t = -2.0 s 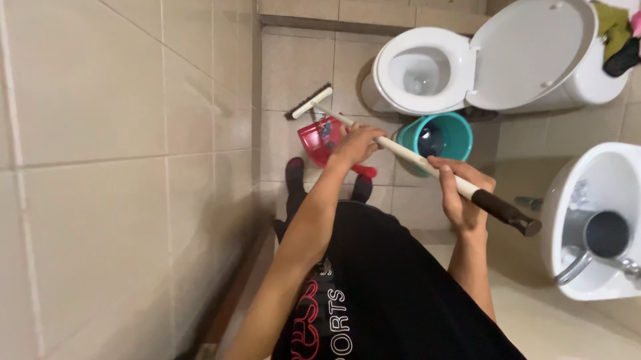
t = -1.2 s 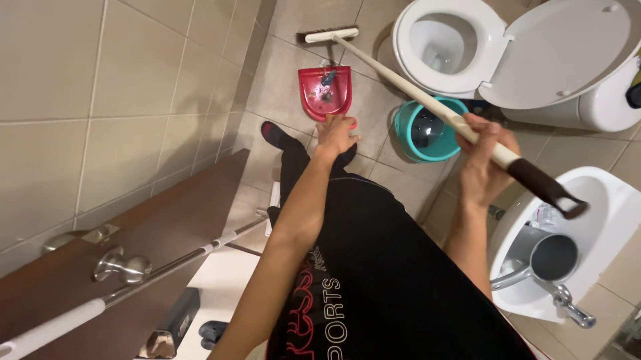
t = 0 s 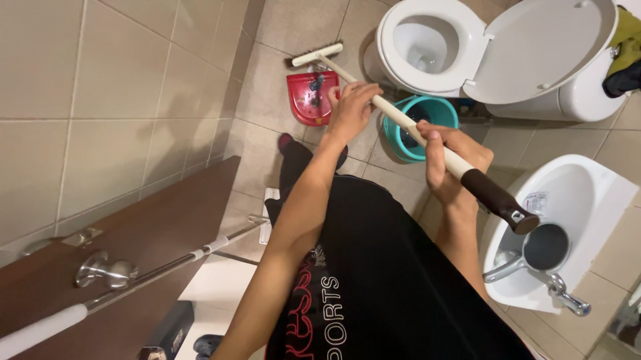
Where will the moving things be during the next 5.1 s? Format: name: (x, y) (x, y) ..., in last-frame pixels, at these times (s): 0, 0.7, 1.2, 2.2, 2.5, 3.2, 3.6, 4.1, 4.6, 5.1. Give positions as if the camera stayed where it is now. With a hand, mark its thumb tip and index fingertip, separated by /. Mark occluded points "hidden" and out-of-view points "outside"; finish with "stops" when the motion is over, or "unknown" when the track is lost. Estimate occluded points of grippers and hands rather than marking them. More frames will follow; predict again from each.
cream broom with dark brown grip: (391, 111) (369, 44) (362, 83) (353, 134) (358, 117) (345, 118) (340, 146) (354, 127) (353, 108) (350, 122)
left hand: (370, 107)/(380, 91) (359, 52)/(356, 28) (377, 83)/(357, 71) (374, 143)/(362, 142) (377, 132)/(367, 128) (366, 141)/(354, 140) (359, 166)/(354, 172) (387, 163)/(370, 151) (388, 149)/(369, 134) (375, 155)/(361, 148)
right hand: (433, 128)/(425, 128) (401, 56)/(410, 53) (396, 65)/(380, 38) (354, 127)/(339, 111) (353, 106)/(342, 90) (342, 108)/(335, 97) (338, 138)/(327, 127) (353, 108)/(336, 102) (353, 113)/(340, 89) (349, 122)/(340, 108)

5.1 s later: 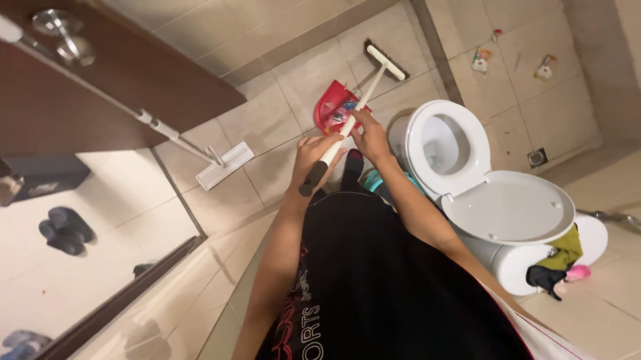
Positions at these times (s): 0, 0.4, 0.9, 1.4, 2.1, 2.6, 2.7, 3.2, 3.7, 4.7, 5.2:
cream broom with dark brown grip: (351, 122) (314, 138) (313, 153) (370, 123) (374, 109) (338, 122) (343, 119) (382, 105) (371, 112) (341, 124) (364, 106)
left hand: (347, 153)/(342, 139) (307, 163)/(296, 153) (305, 179)/(295, 169) (365, 159)/(360, 143) (376, 137)/(370, 114) (346, 143)/(336, 118) (348, 141)/(341, 119) (380, 138)/(382, 118) (367, 149)/(362, 133) (326, 172)/(325, 155) (353, 141)/(348, 123)
right hand: (349, 128)/(352, 112) (322, 138)/(317, 125) (325, 149)/(315, 142) (376, 120)/(372, 105) (374, 112)/(371, 97) (338, 124)/(336, 109) (342, 121)/(339, 107) (380, 109)/(380, 91) (369, 121)/(366, 104) (339, 136)/(336, 124) (369, 110)/(368, 91)

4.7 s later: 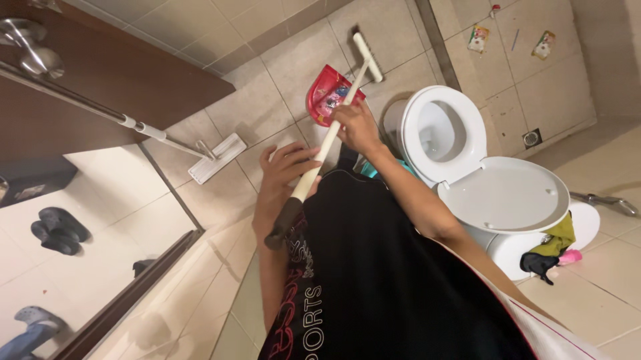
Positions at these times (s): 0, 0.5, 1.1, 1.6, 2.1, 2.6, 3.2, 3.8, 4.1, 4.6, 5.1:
cream broom with dark brown grip: (335, 125) (359, 102) (353, 110) (342, 125) (365, 107) (354, 109) (340, 124) (367, 105) (365, 105) (344, 119) (351, 119)
left hand: (322, 182)/(320, 165) (348, 144)/(343, 125) (344, 148)/(342, 132) (336, 173)/(332, 157) (356, 152)/(355, 137) (348, 141)/(344, 126) (338, 168)/(332, 154) (359, 151)/(354, 130) (359, 148)/(356, 129) (339, 166)/(334, 148) (346, 174)/(342, 155)
right hand: (334, 132)/(330, 120) (364, 103)/(363, 82) (350, 117)/(359, 88) (344, 129)/(342, 112) (368, 103)/(371, 82) (355, 112)/(361, 89) (342, 123)/(342, 106) (373, 97)/(378, 78) (366, 106)/(369, 88) (345, 117)/(346, 98) (354, 114)/(353, 99)

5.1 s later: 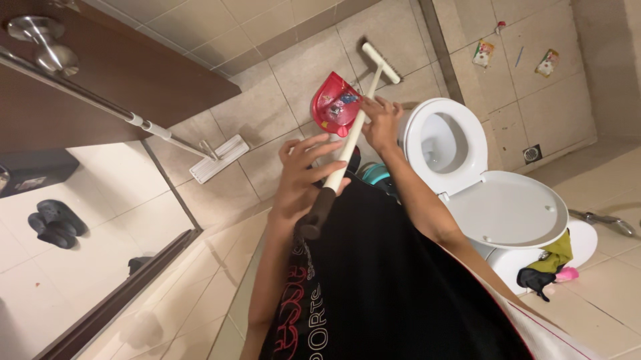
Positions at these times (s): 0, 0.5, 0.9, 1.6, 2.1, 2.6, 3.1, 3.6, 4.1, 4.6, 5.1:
cream broom with dark brown grip: (356, 128) (372, 121) (365, 122) (323, 142) (347, 128) (362, 134) (331, 157) (330, 163) (325, 154) (313, 149) (319, 122)
left hand: (349, 182)/(347, 164) (367, 165)/(365, 141) (359, 164)/(356, 142) (328, 185)/(321, 170) (333, 199)/(312, 155) (323, 160)/(299, 131) (304, 166)/(302, 147) (305, 180)/(297, 165) (305, 173)/(296, 161) (301, 144)/(293, 130) (300, 133)/(298, 121)
right hand: (359, 123)/(358, 107) (364, 117)/(370, 100) (362, 121)/(366, 100) (323, 133)/(320, 120) (336, 121)/(330, 118) (343, 134)/(338, 131) (301, 176)/(298, 176) (303, 183)/(299, 181) (314, 165)/(311, 155) (296, 165)/(293, 157) (320, 120)/(319, 114)

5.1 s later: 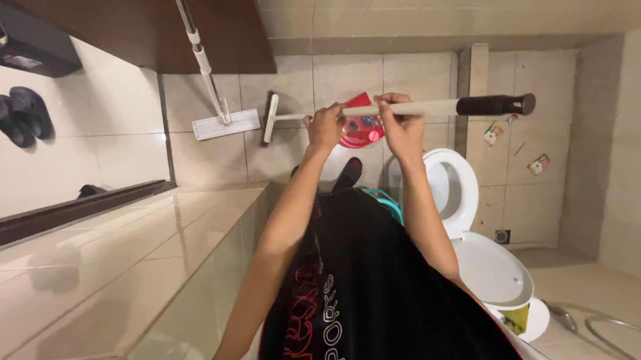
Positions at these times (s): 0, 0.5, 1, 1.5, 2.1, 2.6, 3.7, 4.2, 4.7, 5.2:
cream broom with dark brown grip: (371, 111) (421, 103) (447, 97) (425, 104) (461, 118) (437, 110) (390, 109) (461, 115) (516, 118) (455, 101)
left hand: (342, 118)/(346, 106) (394, 109)/(395, 97) (414, 100)/(417, 86) (393, 116)/(380, 101) (424, 119)/(420, 99) (408, 109)/(411, 90) (370, 103)/(362, 85) (434, 109)/(434, 93) (477, 116)/(486, 101) (426, 99)/(420, 95)
right hand: (382, 104)/(382, 99) (438, 101)/(435, 93) (476, 92)/(479, 87) (471, 86)/(472, 88) (506, 120)/(505, 119) (482, 116)/(481, 117) (409, 120)/(408, 121) (489, 127)/(488, 125) (563, 123)/(558, 132) (517, 102)/(522, 82)

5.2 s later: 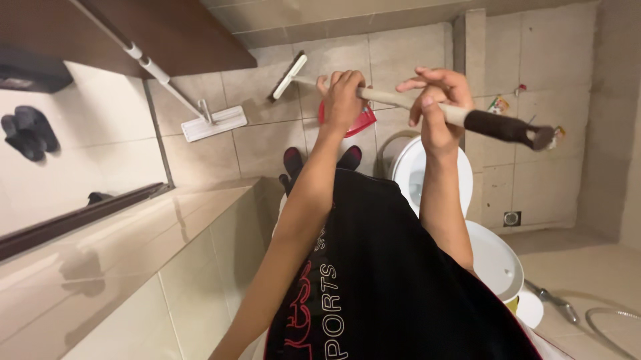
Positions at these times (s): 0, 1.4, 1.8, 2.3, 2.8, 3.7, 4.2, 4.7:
cream broom with dark brown grip: (386, 96) (452, 117) (375, 99) (355, 106) (424, 115) (452, 121) (392, 130) (379, 160)
left hand: (371, 91)/(363, 87) (442, 96)/(438, 94) (355, 98)/(362, 87) (347, 109)/(333, 95) (396, 110)/(396, 92) (431, 134)/(437, 110) (361, 132)/(358, 118) (370, 166)/(376, 138)
right hand: (428, 100)/(433, 76) (498, 142)/(491, 132) (416, 104)/(412, 100) (389, 94)/(382, 89) (471, 117)/(471, 109) (460, 132)/(457, 129) (422, 136)/(410, 138) (423, 175)/(409, 172)

